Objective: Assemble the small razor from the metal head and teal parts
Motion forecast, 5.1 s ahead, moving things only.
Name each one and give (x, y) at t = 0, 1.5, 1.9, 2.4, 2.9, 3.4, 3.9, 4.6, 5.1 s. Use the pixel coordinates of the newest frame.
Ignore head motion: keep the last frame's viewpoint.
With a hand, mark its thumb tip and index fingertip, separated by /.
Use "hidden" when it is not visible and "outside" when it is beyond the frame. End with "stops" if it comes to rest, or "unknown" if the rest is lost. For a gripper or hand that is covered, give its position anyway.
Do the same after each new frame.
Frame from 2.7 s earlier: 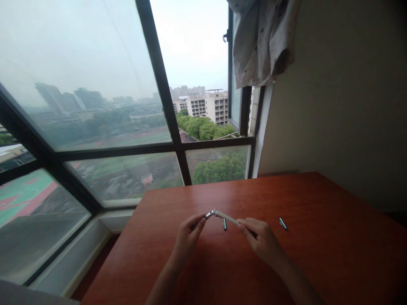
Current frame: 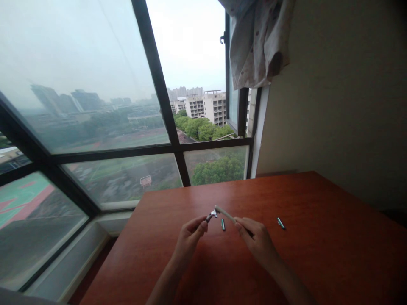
right hand: (237, 224)/(232, 229) (235, 226)/(229, 236) stops

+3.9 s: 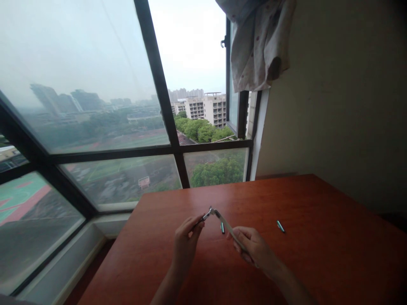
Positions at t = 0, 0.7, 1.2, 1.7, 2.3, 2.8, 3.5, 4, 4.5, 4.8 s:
right hand: (234, 230)/(228, 241) (234, 229)/(230, 240) (235, 229)/(228, 240) (236, 227)/(229, 238) (236, 228)/(229, 238) (235, 229)/(227, 237) (233, 229)/(229, 238) (233, 231)/(228, 230) (234, 230)/(229, 229) (236, 228)/(230, 226)

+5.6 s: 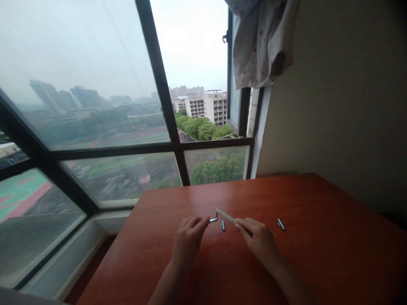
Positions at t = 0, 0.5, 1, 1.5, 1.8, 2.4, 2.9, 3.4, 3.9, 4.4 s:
left hand: (206, 225)/(210, 219) (207, 225)/(212, 221) (205, 226)/(210, 220) (205, 224)/(210, 218) (208, 223)/(208, 217) (205, 219)/(208, 219) (212, 224)/(213, 218) (207, 221)/(209, 215) (209, 222)/(211, 217) (212, 223)/(218, 225)

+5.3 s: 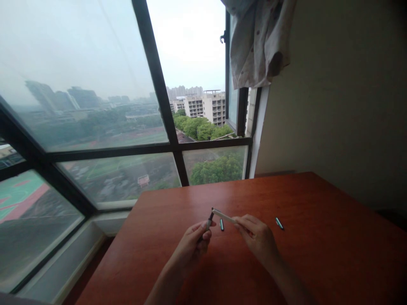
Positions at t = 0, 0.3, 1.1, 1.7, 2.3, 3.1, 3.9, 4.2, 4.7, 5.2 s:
razor handle with metal neck: (208, 225) (205, 222) (206, 221) (206, 222) (205, 220) (203, 218) stops
white toothbrush: (234, 221) (236, 220) (237, 220) (237, 220) (232, 224) (234, 223) (268, 224) (271, 223) (273, 224) (276, 229)
left hand: (209, 224)/(213, 226) (206, 222)/(211, 223) (208, 224)/(212, 219) (207, 226)/(211, 220) (207, 224)/(210, 217) (206, 222)/(208, 215) stops
right hand: (237, 224)/(232, 222) (239, 223)/(234, 220) (238, 222)/(233, 225) (239, 223)/(232, 222) (234, 224)/(228, 234) (235, 222)/(228, 228) (269, 223)/(270, 227) (271, 222)/(272, 227) (274, 222)/(272, 222) (259, 218)/(256, 215)

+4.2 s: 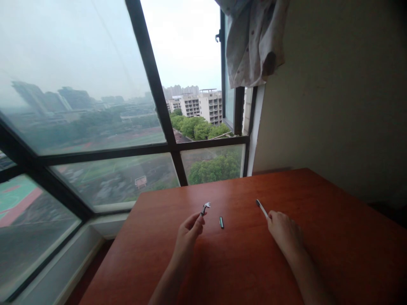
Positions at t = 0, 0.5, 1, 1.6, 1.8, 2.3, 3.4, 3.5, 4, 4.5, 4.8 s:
razor handle with metal neck: (201, 215) (202, 216) (201, 216) (203, 217) (203, 217) (206, 219) (220, 227) stops
teal razor blade cartridge: (221, 222) (221, 222) (221, 222) (221, 222) (222, 225) (227, 224) (232, 217) stops
left hand: (203, 218)/(206, 215) (203, 218)/(207, 215) (203, 219)/(206, 215) (205, 219)/(209, 217) (206, 219)/(209, 218) (206, 218)/(212, 220) (222, 231)/(226, 229) (222, 232)/(226, 230) (221, 231)/(225, 234) stops
right hand: (269, 218)/(270, 223) (272, 218)/(270, 218) (258, 214)/(255, 212) (226, 225)/(223, 223) (226, 223)/(223, 224) (230, 229)/(226, 221) (236, 226)/(229, 212) (236, 226)/(229, 212) (235, 229)/(228, 213) stops

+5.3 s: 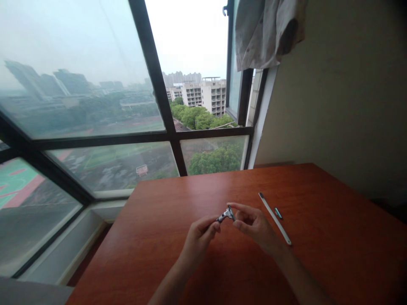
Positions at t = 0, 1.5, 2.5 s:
razor handle with metal neck: (218, 220) (228, 220) (260, 208)
teal razor blade cartridge: (231, 213) (229, 198) (252, 197)
left hand: (219, 224)/(223, 229) (225, 225)/(231, 234) (223, 227)/(227, 229)
right hand: (233, 222)/(227, 206) (229, 211)/(226, 214) (259, 208)/(260, 210)

